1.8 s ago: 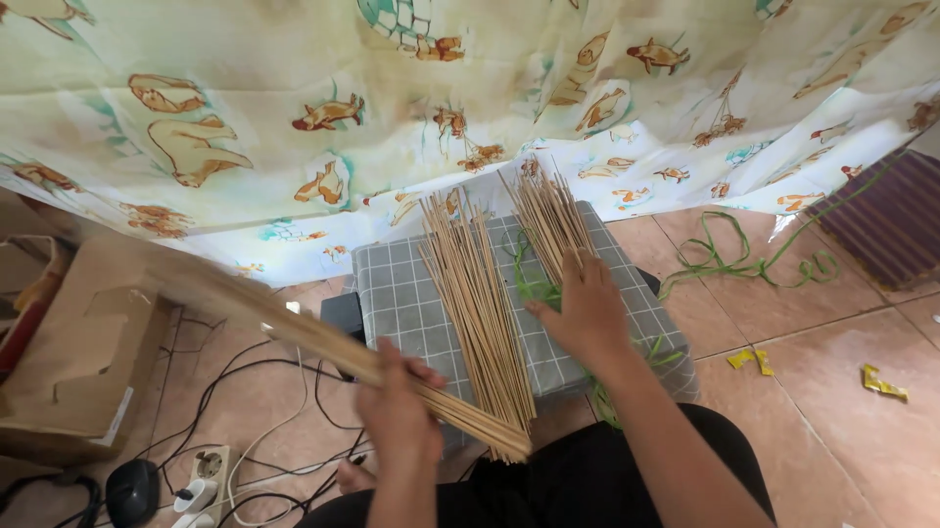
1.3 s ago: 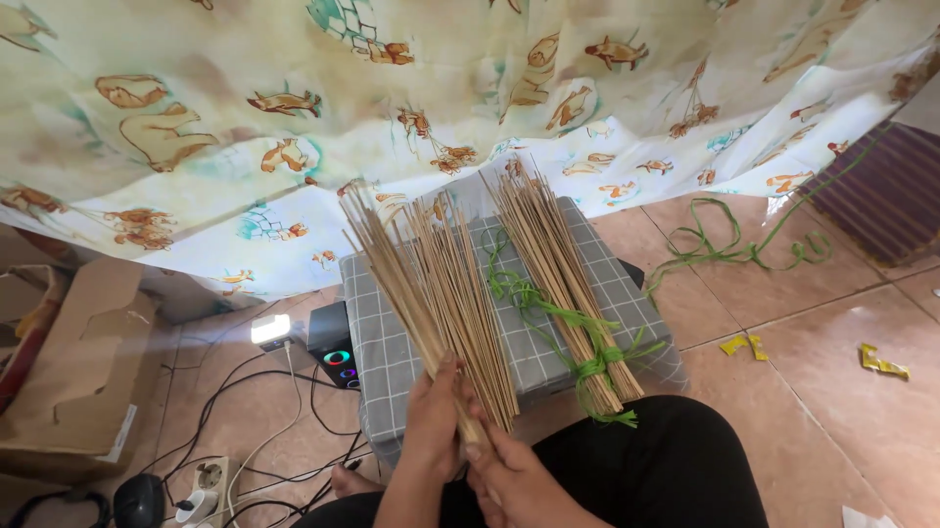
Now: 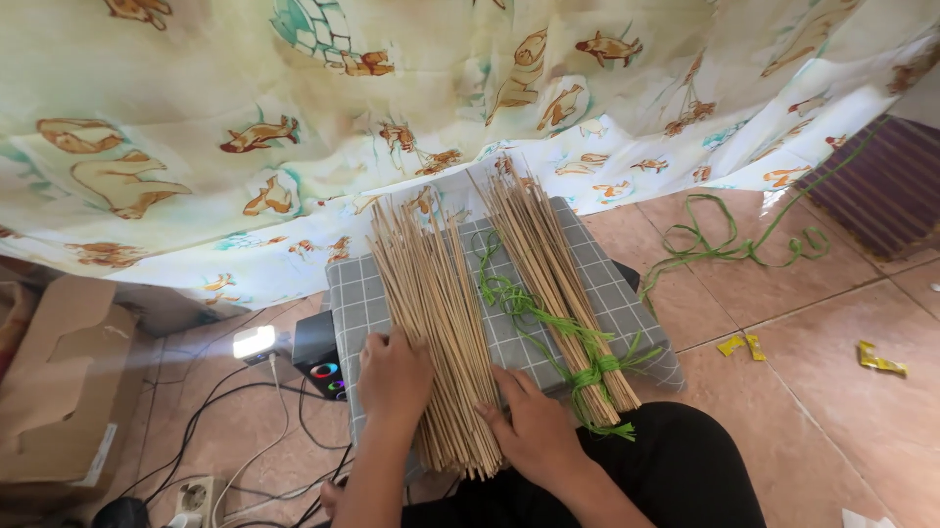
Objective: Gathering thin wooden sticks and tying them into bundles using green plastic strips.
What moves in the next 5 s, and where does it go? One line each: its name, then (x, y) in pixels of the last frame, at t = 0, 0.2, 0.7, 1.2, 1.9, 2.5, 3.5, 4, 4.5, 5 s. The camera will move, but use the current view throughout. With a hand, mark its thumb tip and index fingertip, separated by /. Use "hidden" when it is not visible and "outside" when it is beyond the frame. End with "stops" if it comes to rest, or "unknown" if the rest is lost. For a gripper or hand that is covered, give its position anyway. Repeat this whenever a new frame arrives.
bundle of thin wooden sticks: (562, 279) (562, 279) (574, 284) (694, 328) (277, 361) (308, 326) (314, 323) (347, 336) (300, 357) (320, 341)
green plastic strip: (620, 361) (620, 361) (617, 358) (790, 428) (482, 430) (463, 469) (467, 460) (464, 485) (489, 456) (494, 474)
left hand: (419, 344)/(403, 343) (422, 350)/(401, 343) (425, 356)/(399, 343) (434, 374)/(408, 351) (409, 362)/(419, 380) (422, 381)/(417, 348) (413, 376)/(411, 360) (419, 389)/(418, 362) (426, 410)/(424, 374) (434, 393)/(450, 383)
right hand: (484, 405)/(500, 368) (556, 381)/(564, 353) (610, 375)/(638, 322) (760, 451)/(852, 339) (521, 434)/(511, 360) (497, 466)/(483, 422) (485, 460)/(463, 442) (551, 421)/(510, 415) (525, 368)/(496, 354) (468, 498)/(459, 478)

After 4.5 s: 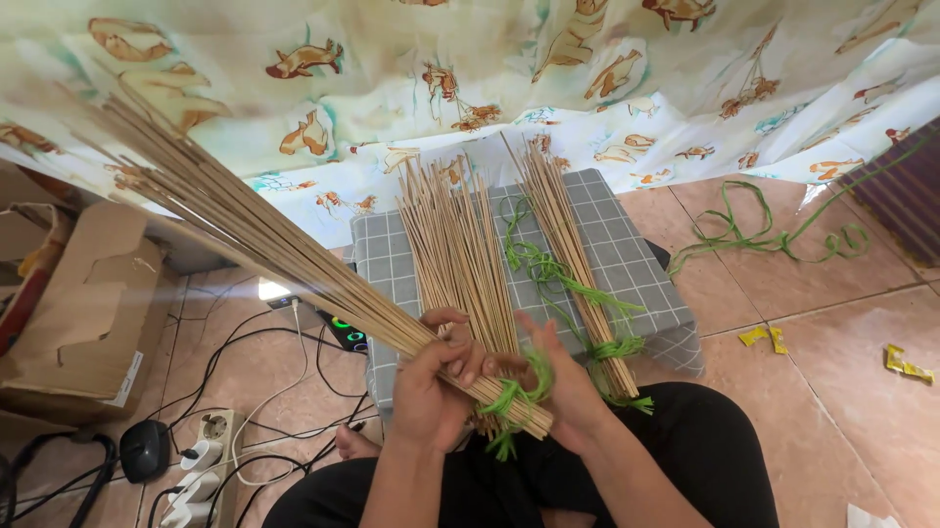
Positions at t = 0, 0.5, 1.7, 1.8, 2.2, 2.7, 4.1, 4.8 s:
bundle of thin wooden sticks: (335, 286) (357, 270) (306, 308) (374, 321) (414, 315) (398, 284) hidden hidden
bundle of thin wooden sticks: (573, 264) (573, 264) (573, 264) (573, 264) (573, 264) (573, 264) (596, 248) (597, 255)
green plastic strip: (513, 399) (516, 417) (538, 256) (527, 281) stops
green plastic strip: (615, 349) (615, 349) (615, 349) (615, 349) (615, 349) (615, 349) (659, 308) (667, 356)
left hand: (457, 347)/(458, 313) (468, 330)/(486, 322) (358, 312)/(382, 336) (404, 326)/(423, 350) (427, 314)/(432, 326) (418, 305)/(399, 310) (419, 308)/(394, 293) (427, 302)/(404, 283)
right hand: (556, 320)/(523, 308) (491, 434)/(482, 416) (519, 276)/(556, 242) (516, 303)/(551, 255) (524, 370)/(538, 335) (506, 376)/(522, 333) (637, 322)/(664, 300) (645, 332)/(648, 298)

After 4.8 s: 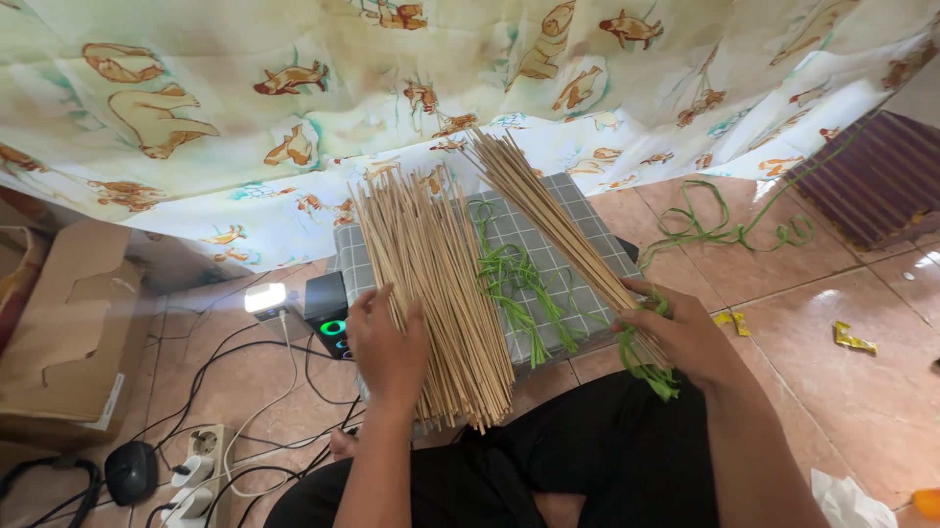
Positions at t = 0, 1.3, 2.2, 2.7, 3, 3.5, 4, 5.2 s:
bundle of thin wooden sticks: (573, 246) (322, 275) (348, 295) (365, 308) (280, 307) (292, 304) (226, 354) (418, 290)
green plastic strip: (643, 337) (473, 397) (490, 401) (491, 401) (490, 395) (501, 404) (584, 262) (539, 274)
left hand: (416, 305)/(392, 289) (424, 320)/(414, 301) (436, 332)/(428, 318) (439, 331)/(428, 311) (398, 327)/(394, 318) (429, 339)/(434, 344) (314, 340)/(327, 350) (437, 310)/(395, 282)
right hand: (622, 317)/(623, 286) (500, 396)/(495, 392) (500, 398)/(492, 386) (588, 395)/(508, 342) (554, 356)/(536, 323) (476, 425)/(469, 365) (561, 267)/(563, 256) (526, 389)/(536, 315)

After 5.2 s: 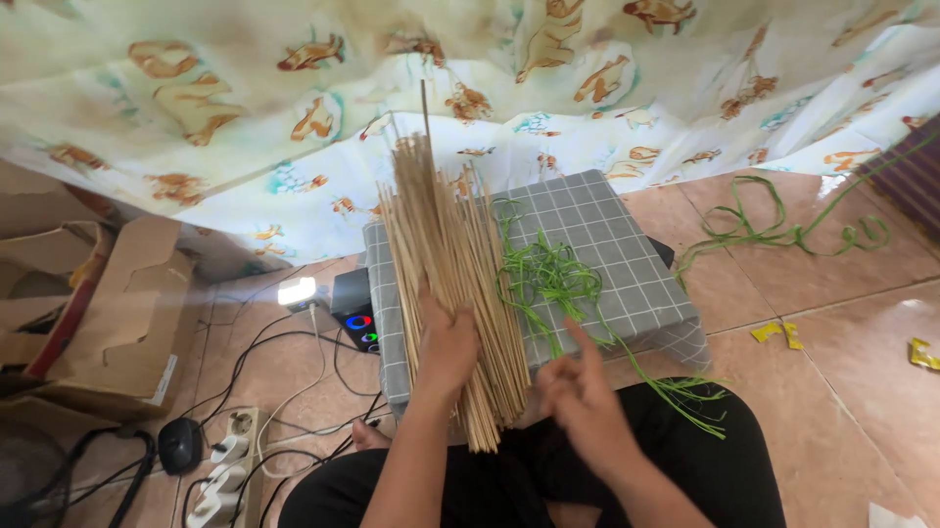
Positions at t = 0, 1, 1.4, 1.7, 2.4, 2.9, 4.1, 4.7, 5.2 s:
left hand: (462, 308)/(423, 277) (474, 287)/(444, 268) (429, 335)/(405, 332) (431, 340)/(419, 341) (433, 325)/(414, 319) (427, 330)/(401, 306) (419, 324)/(405, 302) (416, 311)/(408, 305) (425, 328)/(405, 319)
right hand: (547, 395)/(564, 320) (519, 385)/(522, 339) (479, 408)/(479, 348) (536, 404)/(533, 362) (615, 413)/(612, 386) (560, 433)/(550, 401) (546, 437)/(542, 390) (568, 405)/(583, 410) (571, 381)/(581, 393)

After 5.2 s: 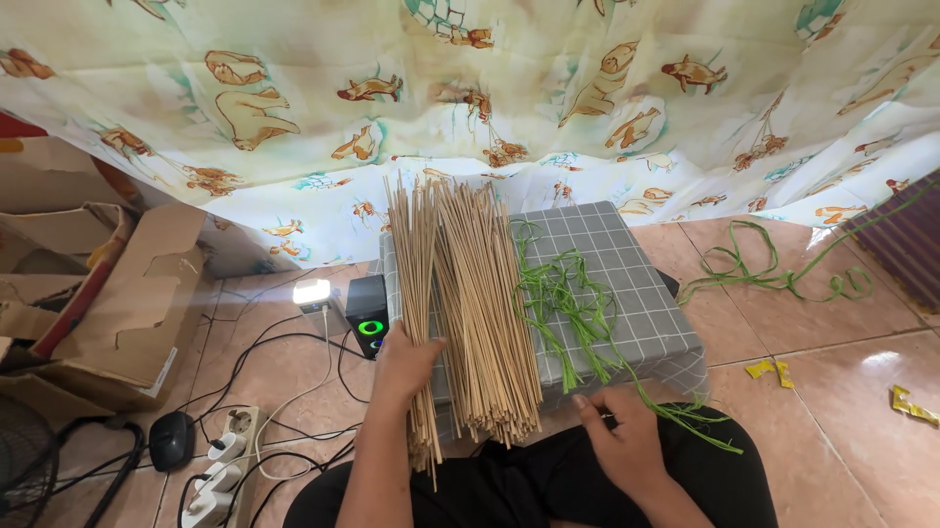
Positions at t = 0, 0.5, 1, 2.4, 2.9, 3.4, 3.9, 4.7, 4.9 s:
bunch of loose wooden sticks: (416, 308) (408, 306) (412, 320) (449, 184) (633, 205) (430, 193) (416, 190) (403, 278) (383, 276)
left hand: (437, 342)/(415, 332) (423, 351)/(404, 347) (429, 343)/(432, 328) (466, 305)/(451, 296) (505, 356)/(490, 322) (446, 289)/(437, 313) (443, 286)/(437, 308) (477, 339)/(488, 326) (472, 338)/(465, 334)
right hand: (580, 404)/(588, 417) (573, 412)/(573, 415) (570, 417)/(565, 411) (560, 390)/(578, 346) (503, 298)/(507, 263) (493, 362)/(508, 335) (518, 354)/(519, 335) (520, 413)/(497, 373) (504, 415)/(494, 378)

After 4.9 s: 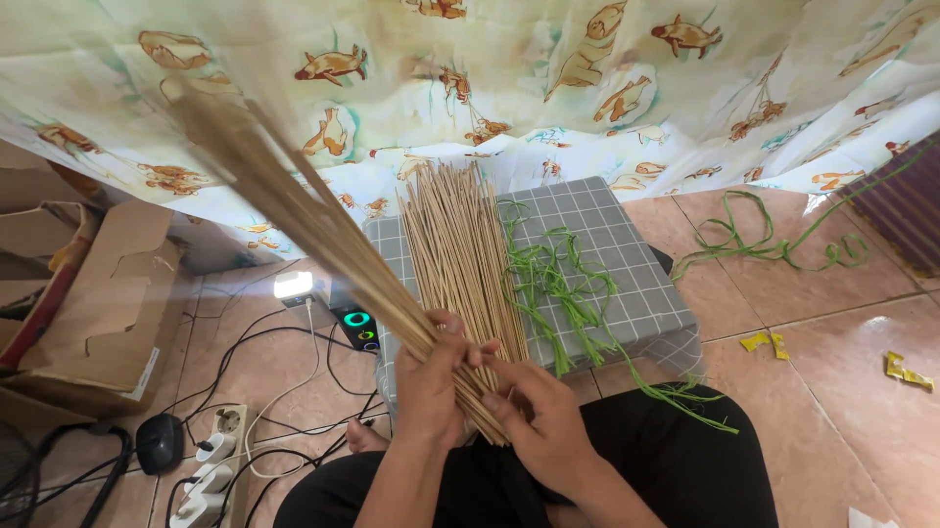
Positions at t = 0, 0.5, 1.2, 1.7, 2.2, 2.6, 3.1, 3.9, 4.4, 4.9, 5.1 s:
bunch of loose wooden sticks: (360, 264) (277, 241) (601, 194) (352, 178) (348, 187) (344, 216) (341, 242) (301, 247) (289, 206) (520, 141) (614, 115)
long green plastic strip: (646, 386) (646, 386) (646, 386) (646, 386) (646, 386) (646, 386) (646, 386) (646, 386) (616, 339) (654, 304) (664, 301)
few thin wooden sticks: hidden hidden hidden hidden (507, 301) (526, 303) (509, 327) hidden hidden hidden hidden
left hand: (457, 324)/(450, 320) (428, 320)/(419, 291) (473, 334)/(460, 318) (417, 276)/(411, 291) (422, 288)/(421, 286) (433, 305)/(434, 303) (432, 307)/(438, 296) (442, 315)/(429, 288) (398, 283)/(402, 274) (549, 288)/(534, 268) (600, 261)/(583, 258)
right hand: (493, 400)/(481, 364) (544, 365)/(532, 341) (455, 299)/(508, 203) (501, 336)/(506, 308) (525, 354)/(513, 313) (564, 356)/(557, 335) (562, 374)/(542, 345) (542, 363)/(534, 334) (602, 285)/(594, 278) (627, 223)/(625, 215) (621, 222)/(618, 213)

